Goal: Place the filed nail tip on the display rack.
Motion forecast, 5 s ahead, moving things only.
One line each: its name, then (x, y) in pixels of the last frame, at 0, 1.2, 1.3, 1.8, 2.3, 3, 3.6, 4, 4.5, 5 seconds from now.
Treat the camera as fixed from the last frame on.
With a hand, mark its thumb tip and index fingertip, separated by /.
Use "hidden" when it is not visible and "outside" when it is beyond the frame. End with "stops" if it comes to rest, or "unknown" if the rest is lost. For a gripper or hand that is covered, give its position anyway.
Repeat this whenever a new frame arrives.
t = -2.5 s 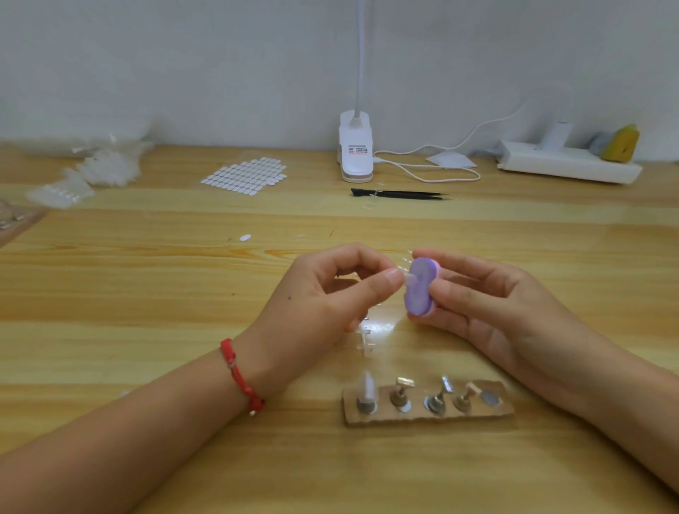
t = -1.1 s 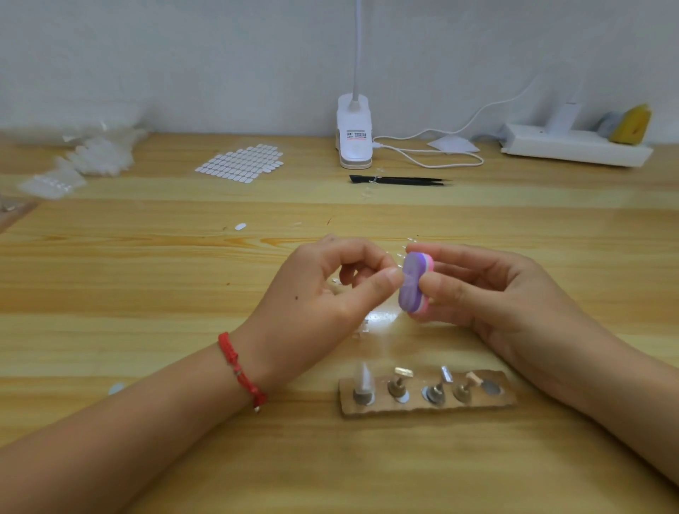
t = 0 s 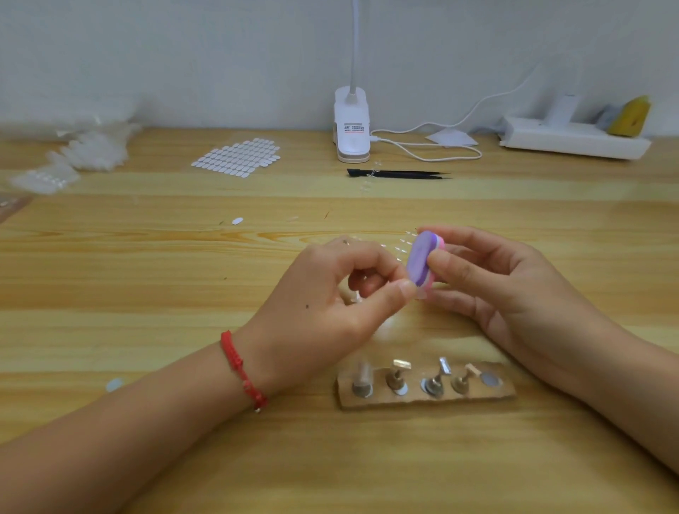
purple and pink nail buffer: (424, 260) (409, 281) (420, 262) (416, 274) (413, 278) (427, 255) (422, 262) (420, 262) (406, 277) (420, 254)
clear nail tip: (415, 285) (402, 264) (407, 275) (408, 264) (402, 259) (409, 267) (409, 271) (407, 264) (402, 252) (398, 253)
left hand: (415, 283)/(410, 297) (401, 265)/(395, 280) (412, 276)/(402, 288) (414, 267)/(399, 283) (401, 258)/(394, 274) (408, 267)/(403, 279) (409, 268)/(401, 280) (408, 264)/(403, 276) (402, 251)/(399, 267) (403, 252)/(394, 266)
right hand: (443, 269)/(412, 242) (413, 294)/(396, 243) (431, 270)/(407, 231) (418, 287)/(400, 241) (422, 283)/(396, 246) (446, 265)/(419, 235) (437, 273)/(408, 240) (437, 274)/(412, 238) (429, 287)/(406, 252) (445, 267)/(429, 239)

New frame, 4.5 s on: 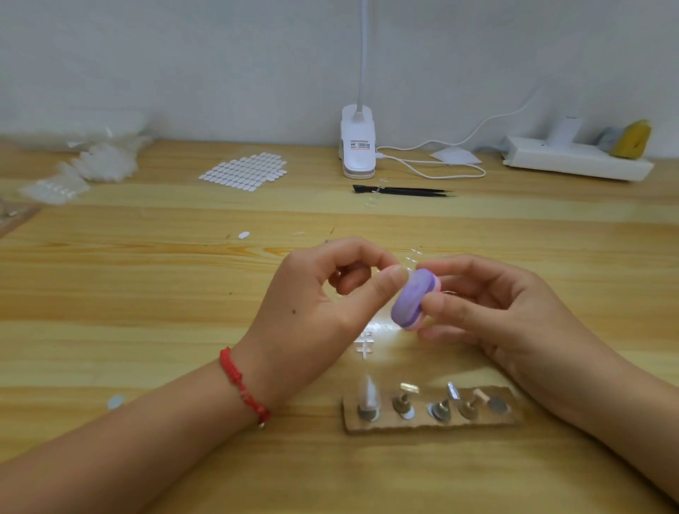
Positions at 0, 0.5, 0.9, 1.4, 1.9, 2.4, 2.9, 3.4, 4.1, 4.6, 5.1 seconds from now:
purple and pink nail buffer: (415, 299) (429, 276) (429, 277) (414, 305) (433, 283) (431, 303) (430, 294) (427, 301) (433, 288) (417, 295) (421, 287)
clear nail tip: (411, 273) (406, 274) (404, 273) (405, 274) (415, 290) (418, 293) (428, 309) (427, 300) (428, 292) (415, 278) (411, 282)
left hand: (410, 273)/(407, 288) (411, 272)/(402, 287) (402, 270)/(399, 287) (404, 272)/(401, 292) (414, 285)/(411, 303) (420, 290)/(420, 302) (428, 303)/(424, 316) (425, 291)/(421, 305) (424, 288)/(419, 300) (412, 275)/(411, 287) (408, 278)/(406, 292)
right hand: (438, 310)/(414, 274) (454, 290)/(437, 261) (454, 288)/(442, 262) (436, 314)/(421, 281) (455, 288)/(429, 261) (444, 289)/(405, 264) (450, 283)/(411, 259) (443, 287)/(409, 260) (455, 279)/(418, 257) (445, 290)/(409, 266) (452, 286)/(411, 261)

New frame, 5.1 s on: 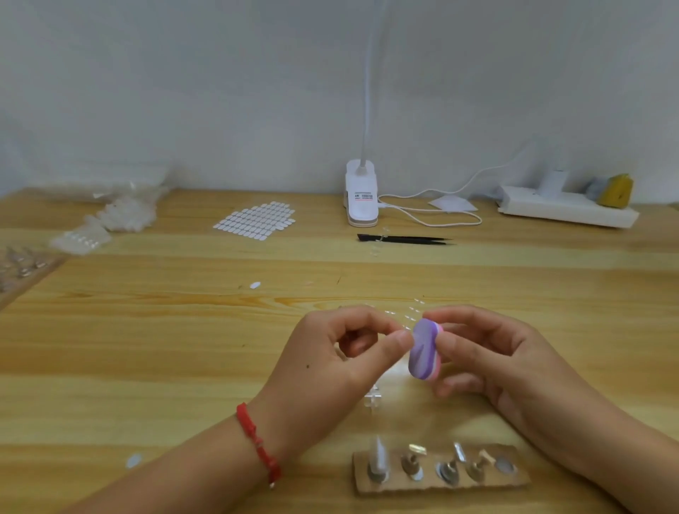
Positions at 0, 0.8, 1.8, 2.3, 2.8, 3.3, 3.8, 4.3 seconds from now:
right hand: (454, 355)/(415, 320) (443, 347)/(415, 321) (442, 346)/(416, 324) (442, 345)/(411, 324) (444, 343)/(414, 323) (451, 349)/(425, 326) (445, 356)/(425, 333) (440, 363)/(423, 334)

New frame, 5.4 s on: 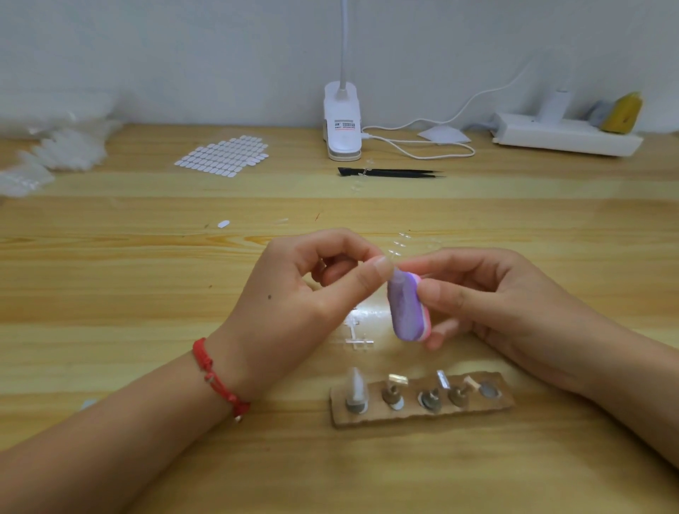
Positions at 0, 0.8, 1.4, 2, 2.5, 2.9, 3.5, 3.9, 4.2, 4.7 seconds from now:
purple and pink nail buffer: (408, 306) (410, 300) (416, 292) (413, 295) (415, 297) (413, 296) (410, 291) (406, 290) (405, 285) (399, 284)
clear nail tip: (396, 274) (402, 280) (405, 287) (410, 290) (407, 281) (399, 269) stops
left hand: (396, 267)/(391, 287) (402, 272)/(397, 290) (403, 277)/(396, 296) (409, 280)/(406, 298) (407, 278)/(403, 297) (393, 261)/(389, 278) (397, 264)/(391, 282) (397, 268)/(396, 283) (401, 266)/(401, 279) (405, 267)/(398, 277)
right hand: (427, 291)/(389, 268) (431, 285)/(391, 264) (436, 280)/(399, 260) (433, 281)/(396, 263) (435, 284)/(398, 263) (438, 284)/(396, 266) (432, 281)/(399, 261) (431, 286)/(401, 265) (434, 285)/(410, 268) (428, 293)/(398, 226)

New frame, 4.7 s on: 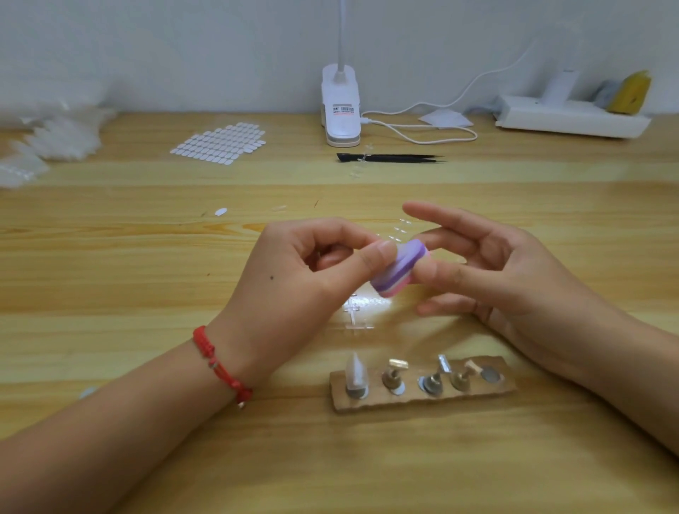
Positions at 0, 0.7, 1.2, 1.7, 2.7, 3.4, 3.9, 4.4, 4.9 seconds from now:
purple and pink nail buffer: (399, 268) (404, 263) (408, 259) (405, 266) (410, 254) (414, 264) (418, 276) (480, 263) (479, 261)
clear nail tip: (400, 251) (395, 250) (395, 254) (395, 258) (394, 256) (401, 262) (337, 189) (418, 246) (417, 262)
left hand: (405, 251)/(398, 261) (393, 242)/(388, 262) (395, 251)/(392, 269) (392, 252)/(390, 275) (391, 250)/(390, 268) (396, 251)/(391, 271) (333, 182)/(330, 200) (406, 252)/(413, 248) (420, 268)/(411, 271)
right hand: (429, 277)/(398, 210) (424, 265)/(409, 213) (423, 265)/(409, 211) (421, 272)/(411, 217) (430, 263)/(401, 228) (428, 257)/(403, 236) (420, 277)/(404, 240) (418, 272)/(407, 257) (413, 274)/(414, 274)

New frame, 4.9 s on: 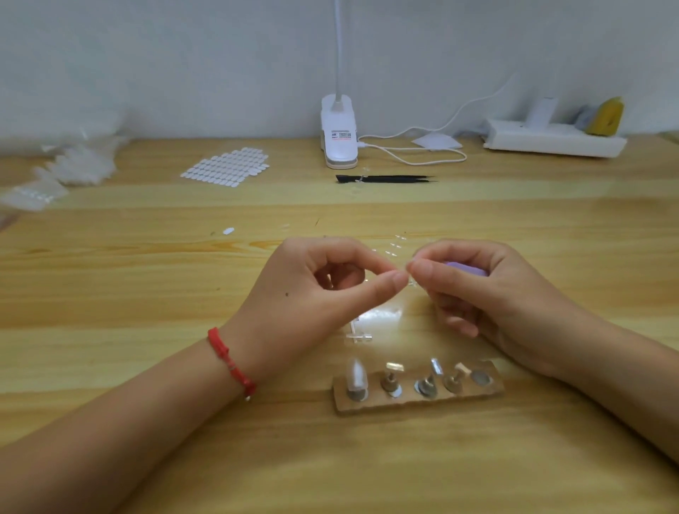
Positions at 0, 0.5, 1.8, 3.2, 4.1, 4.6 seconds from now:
left hand: (412, 280)/(404, 283) (414, 287)/(409, 259) (432, 377)/(388, 361) (410, 375)/(395, 379) (416, 390)/(416, 348) (438, 399)/(421, 348)
right hand: (406, 285)/(407, 286) (407, 288)/(408, 305) (413, 287)/(406, 288) stops

